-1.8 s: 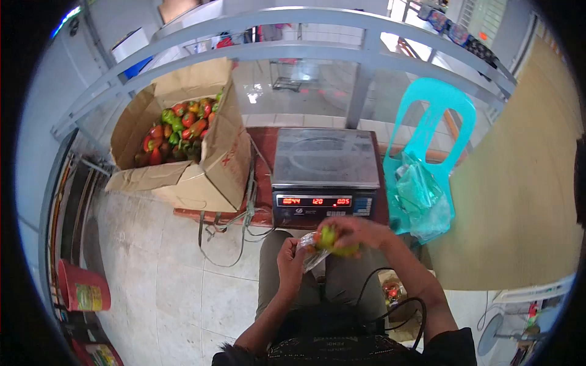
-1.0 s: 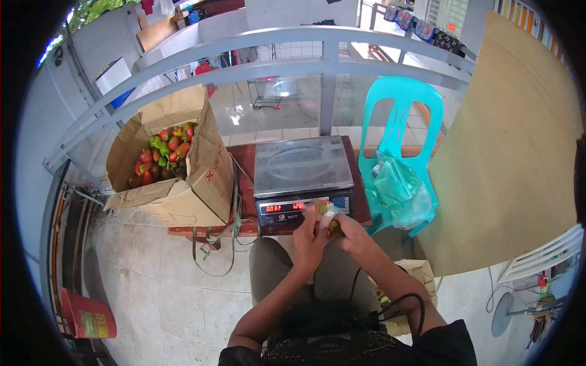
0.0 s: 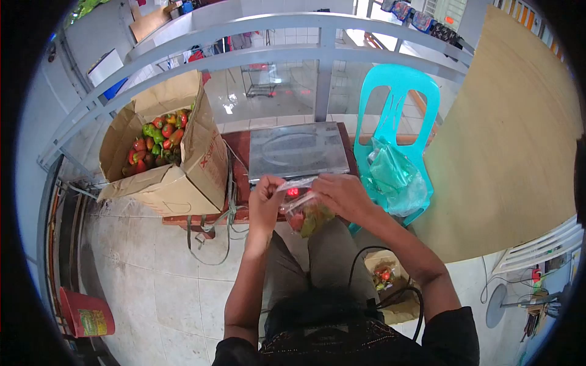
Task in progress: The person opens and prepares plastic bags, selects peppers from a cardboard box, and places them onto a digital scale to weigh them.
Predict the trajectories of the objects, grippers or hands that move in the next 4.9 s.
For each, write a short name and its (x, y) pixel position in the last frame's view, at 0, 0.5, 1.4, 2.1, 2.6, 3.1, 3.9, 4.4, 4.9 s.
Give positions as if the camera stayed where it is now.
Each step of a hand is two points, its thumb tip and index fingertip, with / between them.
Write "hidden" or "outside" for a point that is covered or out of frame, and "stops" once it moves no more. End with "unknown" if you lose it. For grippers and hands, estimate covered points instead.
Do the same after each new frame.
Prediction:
handful of green and red peppers: (309, 219) (304, 216) (308, 228) (313, 230) (299, 237) (308, 231) hidden hidden hidden
clear plastic bag: (306, 209) (304, 207) (303, 208) (315, 209) (309, 216) (312, 216) (308, 226) (303, 224) (314, 225)
left hand: (283, 186)/(283, 185) (292, 201)/(284, 176) (300, 207)/(303, 212) (310, 219)/(313, 220) (298, 220)/(300, 213) (299, 225)/(301, 218) (301, 231)/(305, 222) (293, 221)/(295, 215) (302, 229)/(305, 216)
right hand: (318, 200)/(318, 191) (308, 198)/(298, 180) (318, 188)/(318, 173) (320, 165)/(329, 159) (340, 199)/(338, 191) (324, 210)/(329, 201) (315, 224)/(315, 215) (328, 227)/(331, 226) (313, 223)/(312, 213)

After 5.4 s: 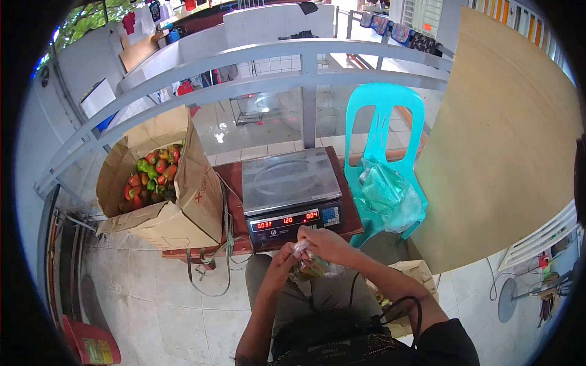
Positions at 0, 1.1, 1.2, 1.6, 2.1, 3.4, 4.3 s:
handful of green and red peppers: (312, 268) (301, 240) (299, 242) (310, 238) (311, 219) (322, 216) (305, 225)
clear plastic bag: (310, 262) (305, 233) (303, 235) (310, 231) (309, 219) (319, 217) (302, 224)
left hand: (301, 253)/(304, 254) (305, 232)/(303, 226) (305, 229)/(300, 223) (310, 222)/(306, 223) (291, 205)/(291, 211) (299, 215)/(295, 214) (300, 230)/(295, 227)
right hand: (304, 245)/(303, 238) (328, 221)/(334, 220) (330, 217)/(336, 214) (329, 195)/(331, 195) (301, 235)/(300, 242) (307, 240)/(303, 254) (312, 246)/(313, 253)

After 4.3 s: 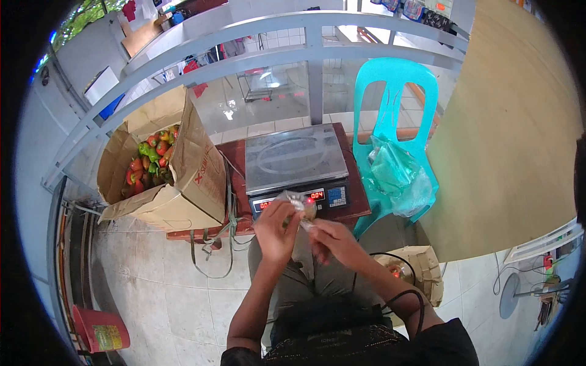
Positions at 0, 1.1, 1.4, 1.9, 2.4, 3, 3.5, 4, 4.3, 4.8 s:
handful of green and red peppers: (305, 210) (315, 219) (318, 222) (307, 198) (320, 233) (320, 231) (318, 236) (309, 244) (322, 235) (420, 239)
clear plastic bag: (301, 209) (303, 212) (313, 216) (307, 197) (319, 228) (321, 227) (318, 233) (305, 238) (323, 230) (421, 239)
left hand: (300, 215)/(294, 211) (304, 215)/(300, 214) (309, 212)/(304, 206) (315, 217)/(311, 199) (309, 210)/(308, 204) (307, 215)/(305, 212) (310, 217)/(308, 217) (292, 213)/(291, 214) (312, 209)/(310, 207) (270, 246)/(268, 245)
right hand: (311, 233)/(313, 240) (313, 211)/(315, 216) (315, 199)/(314, 205) (316, 201)/(317, 194) (315, 210)/(317, 207) (316, 204)/(315, 206) (315, 214)/(313, 210) (304, 225)/(303, 220) (330, 215)/(326, 216) (435, 235)/(432, 237)

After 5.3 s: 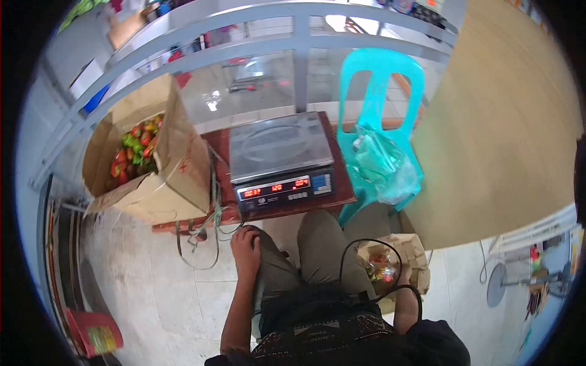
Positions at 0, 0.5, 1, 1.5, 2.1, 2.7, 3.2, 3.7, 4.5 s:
clear plastic bag: hidden hidden hidden hidden (378, 152) (392, 125) (394, 93) (330, 197) (285, 194)
left hand: (259, 239)/(257, 235) (265, 235)/(264, 230) (270, 233)/(268, 228) (271, 232)/(268, 228) (268, 233)/(266, 229) (266, 235)/(262, 231) (264, 235)/(262, 231) (330, 191)/(323, 171) (242, 188)/(247, 184)
right hand: (397, 262)/(399, 264) (377, 192)/(378, 193) (370, 173)/(371, 167) (372, 168)/(372, 167) (381, 147)/(385, 148) (403, 106)/(406, 112) (427, 55)/(423, 60) (281, 158)/(288, 154) (341, 189)/(336, 194)

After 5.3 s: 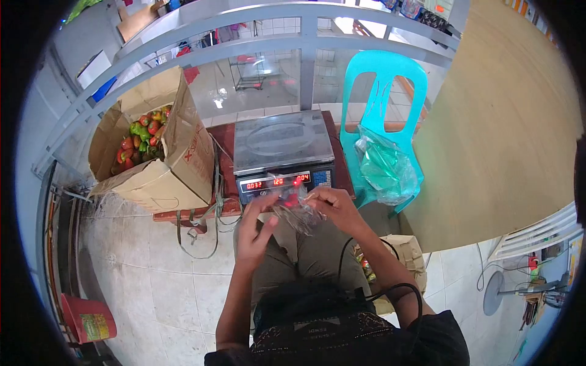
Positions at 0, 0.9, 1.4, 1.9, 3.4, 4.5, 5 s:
clear plastic bag: (295, 208) (300, 209) (297, 209) (293, 214) (305, 208) (305, 216) (311, 214)
left hand: (277, 215)/(277, 203) (271, 197)/(274, 199) (267, 200)/(270, 205) (281, 196)/(277, 177) (294, 196)/(291, 205) (306, 196)/(305, 204) (313, 199)/(309, 206)
right hand: (308, 201)/(312, 205) (332, 193)/(336, 199) (324, 188)/(328, 195) (304, 198)/(308, 198) (310, 182)/(312, 190) (303, 182)/(305, 189) (316, 172)/(318, 183)

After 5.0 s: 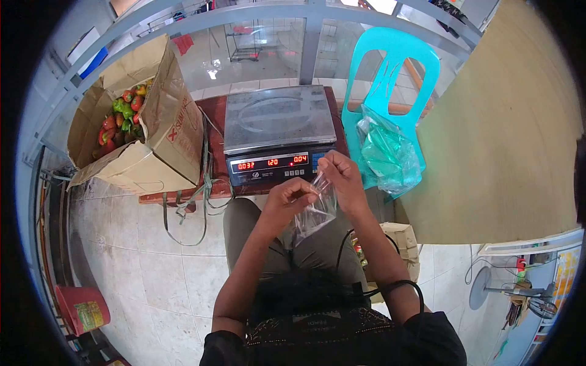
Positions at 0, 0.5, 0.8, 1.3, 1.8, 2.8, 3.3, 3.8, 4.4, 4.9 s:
clear plastic bag: (313, 209) (307, 214) (309, 212) (306, 206) (298, 204) (302, 207) (312, 190) (310, 184) (307, 186) (304, 187)
left hand: (317, 192)/(310, 199) (311, 187)/(308, 194) (315, 191)/(305, 198) (310, 179)/(308, 187) (308, 184)/(306, 188) (297, 180)/(296, 194) (277, 177)/(281, 178) (285, 174)/(286, 183) (283, 167)/(283, 181) (266, 165)/(277, 181)
right hand: (321, 161)/(322, 172) (315, 181)/(316, 182) (314, 176)/(316, 182) (321, 179)/(317, 168) (331, 179)/(330, 161) (320, 163)/(321, 172) (351, 151)/(344, 161) (347, 158)/(342, 165) (336, 163)/(333, 173) (336, 158)/(330, 179)

